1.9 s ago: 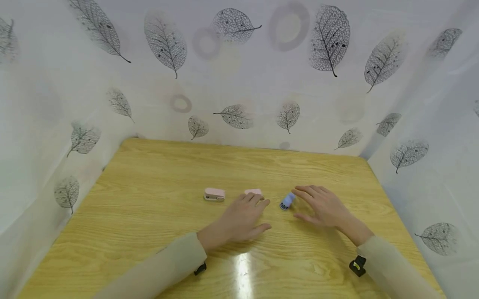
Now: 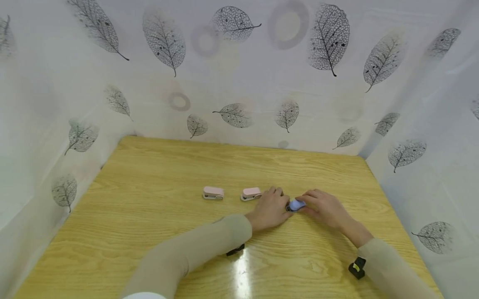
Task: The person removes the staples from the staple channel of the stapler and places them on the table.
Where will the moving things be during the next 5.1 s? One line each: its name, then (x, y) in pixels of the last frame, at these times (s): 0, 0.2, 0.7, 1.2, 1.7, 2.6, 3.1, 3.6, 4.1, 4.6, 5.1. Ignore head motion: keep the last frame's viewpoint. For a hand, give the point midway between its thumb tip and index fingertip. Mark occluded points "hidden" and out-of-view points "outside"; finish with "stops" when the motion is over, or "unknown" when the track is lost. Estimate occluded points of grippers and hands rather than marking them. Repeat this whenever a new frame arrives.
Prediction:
blue mini stapler: (296, 205) (296, 205) (296, 204) (296, 204) (297, 204) (301, 202) (302, 200) (301, 196) stops
right hand: (300, 206) (297, 206) (296, 207) (297, 206) (301, 202) (310, 198) (309, 194) (309, 190) (316, 191) (310, 192) (299, 199)

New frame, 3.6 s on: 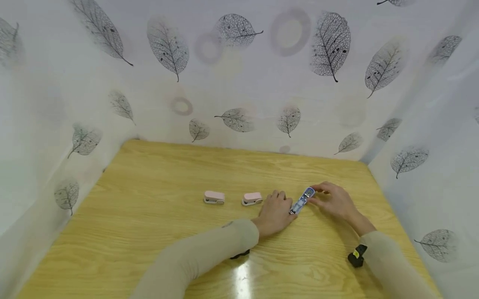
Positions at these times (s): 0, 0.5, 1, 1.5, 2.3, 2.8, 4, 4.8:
right hand: (311, 195) (317, 196) (311, 197) (300, 204) (297, 207) (297, 208) (307, 223) (308, 214)

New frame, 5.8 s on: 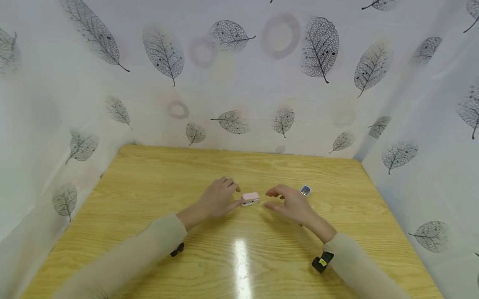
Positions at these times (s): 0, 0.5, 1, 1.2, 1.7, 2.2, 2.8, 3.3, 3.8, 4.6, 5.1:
pink mini stapler: (250, 199) (249, 198) (250, 198) (252, 199) (258, 202) stops
left hand: (241, 198) (241, 198) (243, 200) (246, 202) (252, 206) stops
right hand: (266, 200) (253, 196) (252, 199) (254, 200) (260, 202) (257, 202) (256, 203) (256, 203) (257, 202) (261, 197) (266, 195)

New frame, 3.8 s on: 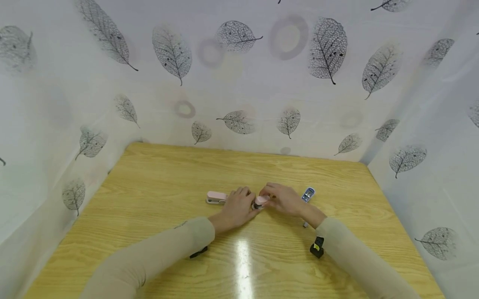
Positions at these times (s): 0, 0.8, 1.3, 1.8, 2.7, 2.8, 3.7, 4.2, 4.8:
pink mini stapler: (260, 202) (262, 202) (264, 201) (267, 200) (269, 197) (270, 196) stops
right hand: (261, 202) (265, 198) (270, 196) (275, 195) (276, 190) (277, 189) (283, 181) (283, 185) (271, 195)

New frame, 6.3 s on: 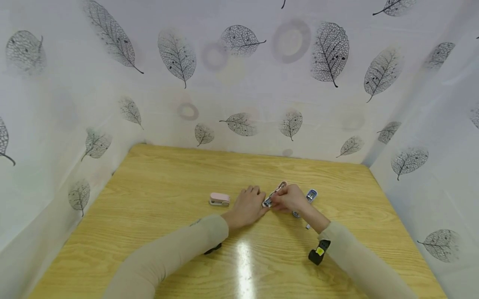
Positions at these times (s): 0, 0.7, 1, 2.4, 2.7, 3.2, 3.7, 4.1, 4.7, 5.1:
small strip of staples: hidden (282, 205) (276, 216) (269, 220) stops
left hand: (266, 205) (266, 205) (266, 205) (258, 207) (243, 204) (219, 197) (211, 199) (212, 202) (212, 208) (214, 209)
right hand: (271, 200) (283, 203) (278, 213) (273, 213) (266, 207) (247, 203) (229, 202) stops

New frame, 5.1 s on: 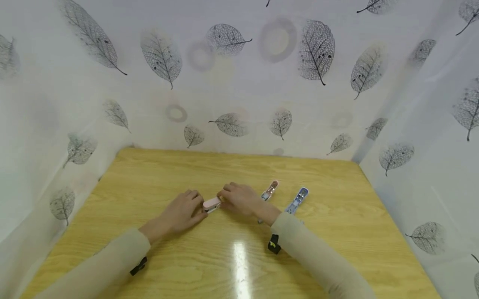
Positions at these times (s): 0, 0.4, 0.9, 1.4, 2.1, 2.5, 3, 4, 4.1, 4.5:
pink mini stapler: (212, 204) (210, 205) (210, 205) (210, 204) (210, 205) (211, 204) (214, 202) (217, 202) (217, 202) (220, 199)
right hand: (218, 201) (214, 203) (210, 206) (210, 205) (212, 202) (213, 199) (218, 196) (226, 194) stops

